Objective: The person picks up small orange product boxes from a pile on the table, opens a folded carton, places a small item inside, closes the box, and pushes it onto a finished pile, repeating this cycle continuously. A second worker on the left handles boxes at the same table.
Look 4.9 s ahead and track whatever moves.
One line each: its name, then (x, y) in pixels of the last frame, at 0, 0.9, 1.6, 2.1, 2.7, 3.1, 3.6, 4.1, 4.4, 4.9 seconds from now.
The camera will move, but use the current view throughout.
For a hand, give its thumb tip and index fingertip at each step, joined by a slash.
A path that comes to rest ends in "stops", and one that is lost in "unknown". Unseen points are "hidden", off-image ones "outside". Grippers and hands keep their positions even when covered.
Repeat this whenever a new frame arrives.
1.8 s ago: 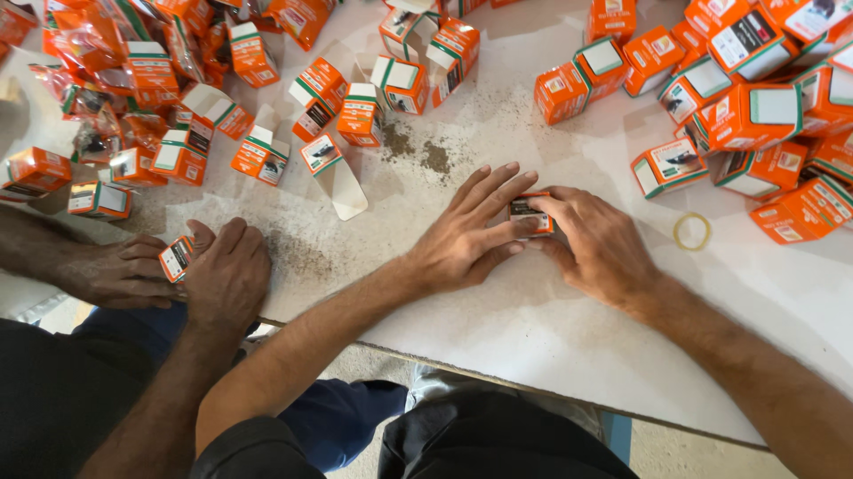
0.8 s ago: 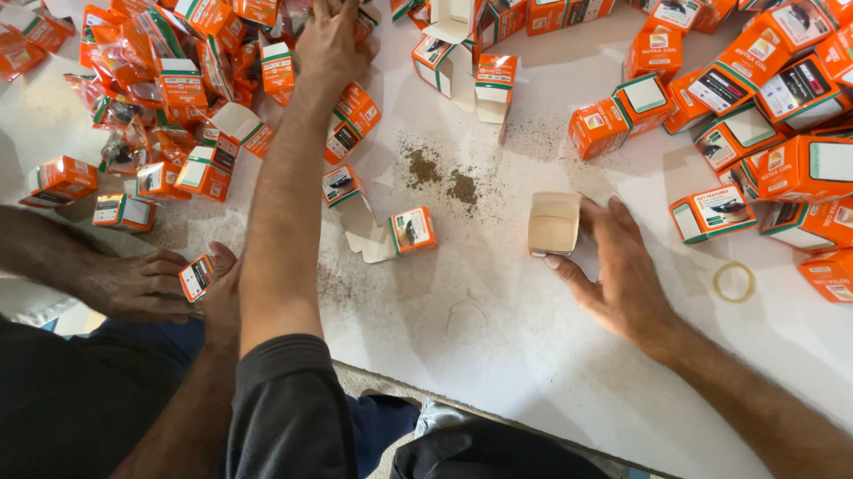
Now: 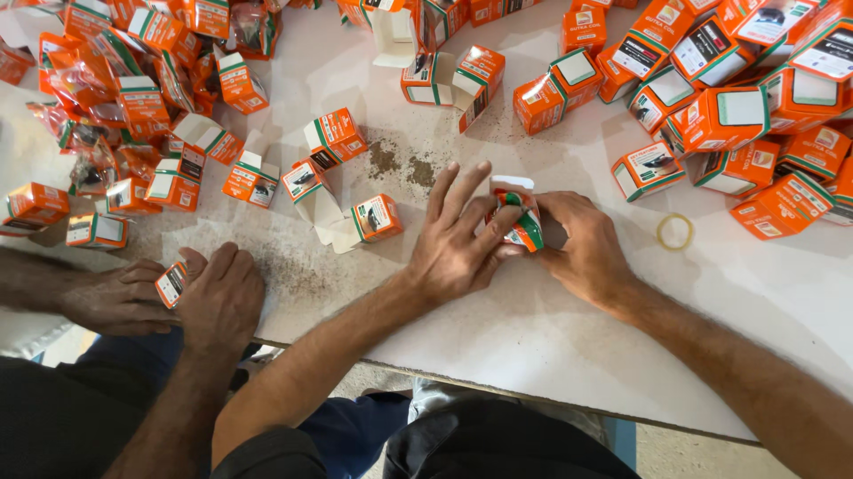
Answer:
small orange product box: (516, 218) (510, 213) (511, 223) (527, 232) (606, 137) stops
small orange product box: (376, 217) (376, 217) (376, 217) (376, 217) (519, 206) (514, 206) (513, 224) (509, 222) (509, 220) (503, 218)
orange plastic packet: hidden hidden hidden hidden hidden hidden (325, 52) (513, 232) (516, 227) (500, 218)
left hand: (517, 240)/(521, 202) (485, 212)/(507, 201) (520, 242)/(511, 225) (502, 252)/(507, 241) (455, 193)/(475, 181) (283, 53)/(283, 2) (333, 79)/(333, 46) (507, 253)/(514, 211) (509, 224)/(508, 209) (491, 230)/(499, 205)
right hand: (519, 248)/(528, 203) (519, 249)/(517, 211) (520, 248)/(545, 203) (530, 240)/(534, 209) (510, 240)/(525, 193) (510, 236)/(526, 184) (507, 260)/(518, 212) (514, 254)/(520, 207) (509, 258)/(524, 208) (525, 249)/(507, 209)

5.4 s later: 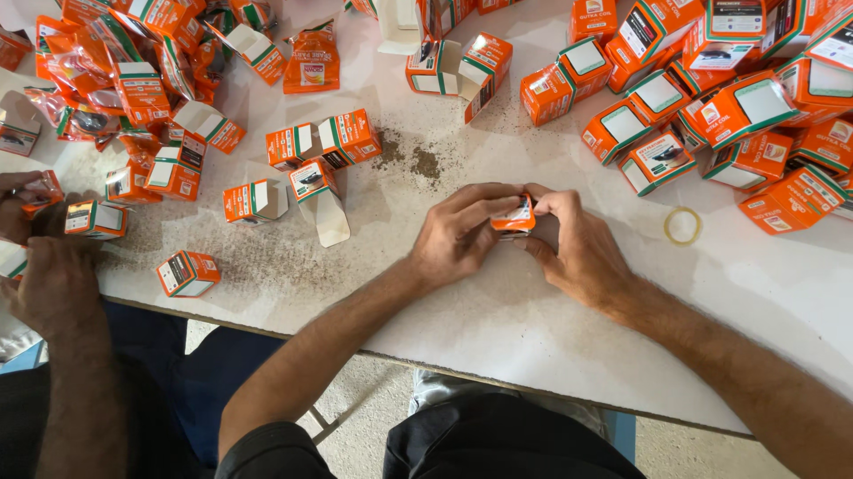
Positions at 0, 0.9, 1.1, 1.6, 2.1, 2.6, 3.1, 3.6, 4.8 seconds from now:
small orange product box: (513, 214) (516, 205) (635, 68) (691, 54) stops
small orange product box: (349, 136) (349, 136) (359, 133) (511, 186) (510, 206) (507, 207) (500, 204) (503, 212) hidden
small orange product box: (401, 20) (401, 20) (401, 20) (401, 20) (401, 20) (401, 20) (401, 20) (401, 20) (427, 2)
orange plastic packet: (312, 61) (312, 61) (312, 61) (374, 114) (456, 183) (515, 211) (495, 201) hidden hidden
left hand: (498, 230)/(519, 201) (494, 243)/(500, 210) (373, 156)/(333, 86) (345, 48)/(323, 17) (447, 204)/(449, 160) (505, 218)/(505, 193) (493, 207)/(496, 189) (487, 216)/(506, 189) (449, 41)/(446, 11)
right hand: (522, 242)/(540, 202) (526, 232)/(527, 216) (570, 165)/(620, 121) (514, 222)/(525, 164) (507, 240)/(517, 197) (504, 242)/(510, 190) (517, 238)/(508, 197) (508, 240)/(516, 208) (526, 203)/(555, 143)

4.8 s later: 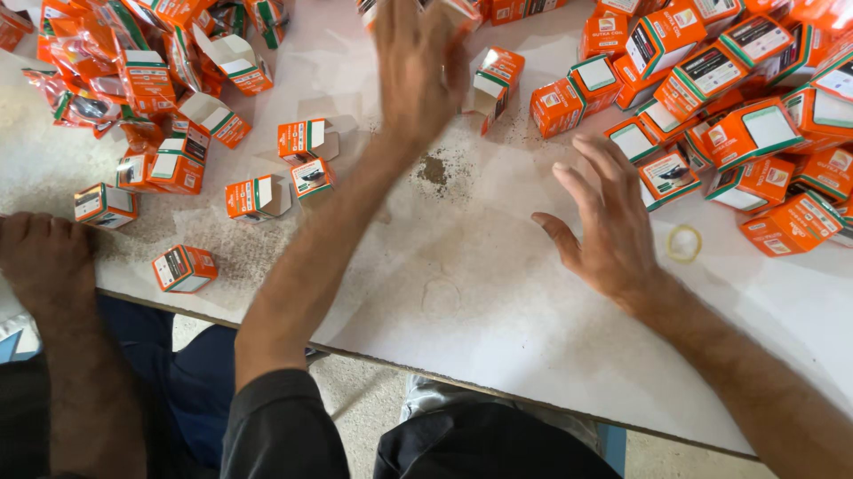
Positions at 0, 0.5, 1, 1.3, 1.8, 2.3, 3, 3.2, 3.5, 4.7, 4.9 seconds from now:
small orange product box: (446, 13) (532, 200) (526, 197) (531, 206) (529, 217) (523, 218) (524, 226) (525, 225) (528, 225) hidden hidden
small orange product box: (445, 85) (445, 85) (445, 85) (445, 85) (445, 85) (445, 85) (445, 85) (445, 85) (445, 85) (524, 199) (521, 202)
orange plastic packet: hidden hidden outside outside (526, 243) (521, 221) hidden hidden hidden hidden hidden
right hand: (532, 216)/(565, 160) (519, 237)/(552, 178) (520, 230)/(531, 174) (527, 245)/(539, 197) (531, 261)/(530, 212) (523, 256)/(550, 199) (526, 251)/(541, 224) (528, 251)/(558, 211) (529, 252)/(543, 225) (521, 238)/(540, 177) (521, 237)/(540, 174)

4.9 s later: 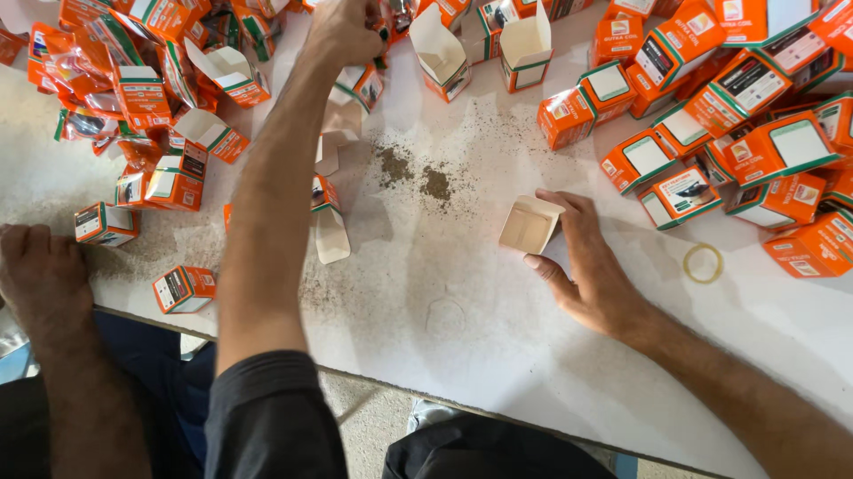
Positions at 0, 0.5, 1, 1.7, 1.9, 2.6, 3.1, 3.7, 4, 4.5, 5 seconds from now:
small orange product box: (530, 226) (523, 239) (518, 236) (521, 219) (527, 216) (527, 230) (658, 117) hidden hidden hidden hidden
small orange product box: (324, 197) (324, 197) (324, 197) (324, 197) (324, 197) (324, 197) (310, 194) (517, 210) (508, 221) (542, 232) (554, 218)
small orange product box: (441, 56) (441, 56) (441, 56) (441, 56) (441, 56) (441, 56) (441, 56) (441, 56) (441, 56) (482, 123) (480, 137)
orange plastic packet: (391, 19) (539, 252) (526, 246) (515, 236) (524, 233) hidden hidden hidden hidden hidden hidden
orange plastic packet: hidden hidden hidden (396, 2) (396, 2) (396, 2) (396, 2) (403, 2) (422, 65) (451, 163) (544, 252)
left hand: (384, 38)/(378, 14) (513, 266)/(530, 250) (520, 242)/(519, 222) (507, 213)/(513, 214) (518, 222)/(519, 209) (521, 264)/(523, 244) (383, 218)/(340, 188) (400, 6)/outside (441, 27)/outside (462, 170)/(463, 134) (541, 284)/(556, 245)
right hand: (530, 257)/(549, 192) (535, 273)/(530, 222) (527, 271)/(530, 218) (536, 256)/(525, 220) (537, 252)/(539, 223) (535, 253)/(544, 215) (584, 198)/(629, 154) (499, 246)/(540, 162) (499, 254)/(525, 177) (530, 261)/(547, 208) (553, 263)/(555, 214)

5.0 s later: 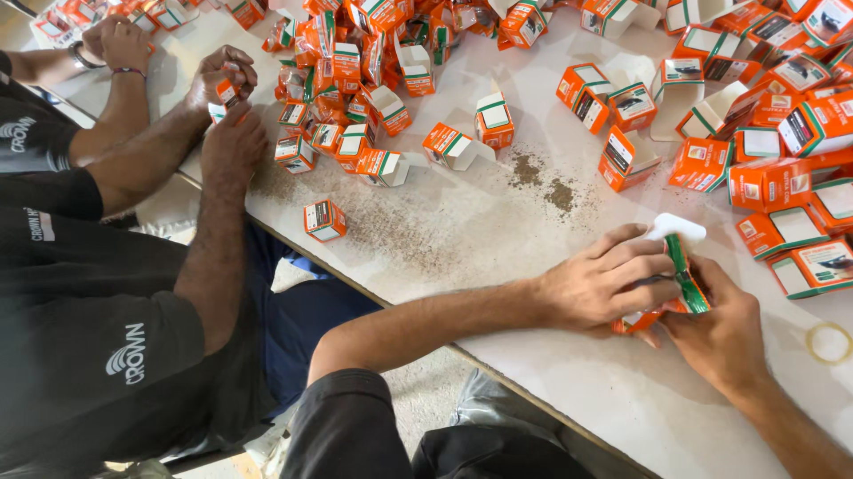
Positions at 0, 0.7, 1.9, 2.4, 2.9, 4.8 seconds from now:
small orange product box: (673, 266) (651, 270) (608, 273) (631, 287) (783, 195) (760, 189)
small orange product box: (625, 158) (625, 158) (625, 158) (625, 158) (620, 161) (653, 294)
left hand: (645, 322)/(680, 283) (651, 282)/(649, 252) (623, 281)/(625, 267) (623, 307)/(634, 288) (627, 211)/(653, 179) outside
right hand: (657, 311)/(674, 263) (635, 308)/(663, 266) (613, 315)/(631, 296) (634, 312)/(659, 284) (725, 254)/(775, 229) (634, 316)/(675, 266)

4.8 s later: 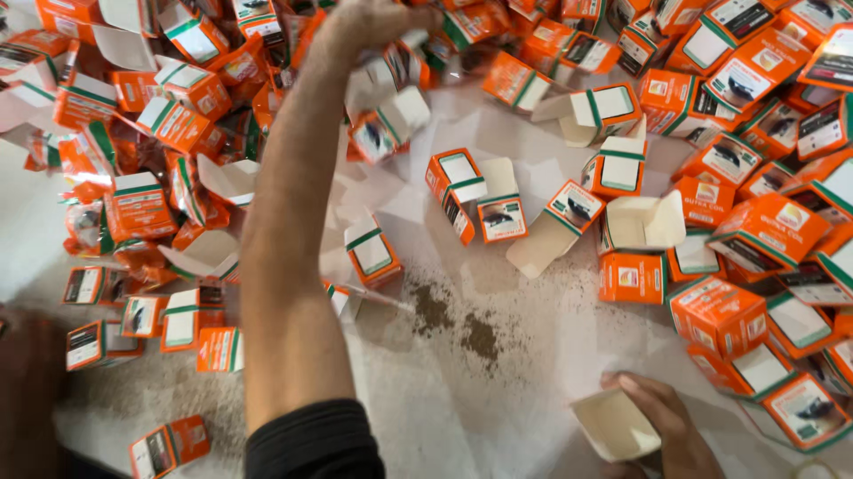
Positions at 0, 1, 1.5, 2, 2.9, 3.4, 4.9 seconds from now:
small orange product box: (617, 424) (605, 397) (599, 396) (602, 400) (600, 414) (606, 427) (602, 430)
small orange product box: (373, 253) (326, 399) (341, 465) stops
orange plastic packet: hidden (415, 151) (415, 151) (433, 115) outside outside hidden
left hand: (448, 21)/(434, 3) (415, 152)/(365, 88) (394, 202)/(379, 173) (446, 181)/(446, 121) outside/(618, 468) (613, 469)/(627, 460) outside/(627, 466)
right hand: (601, 446)/(633, 385) (598, 455)/(625, 372) (597, 439)/(630, 380) (595, 442)/(632, 369) (604, 476)/(620, 412) (590, 475)/(627, 399) (604, 462)/(656, 435)

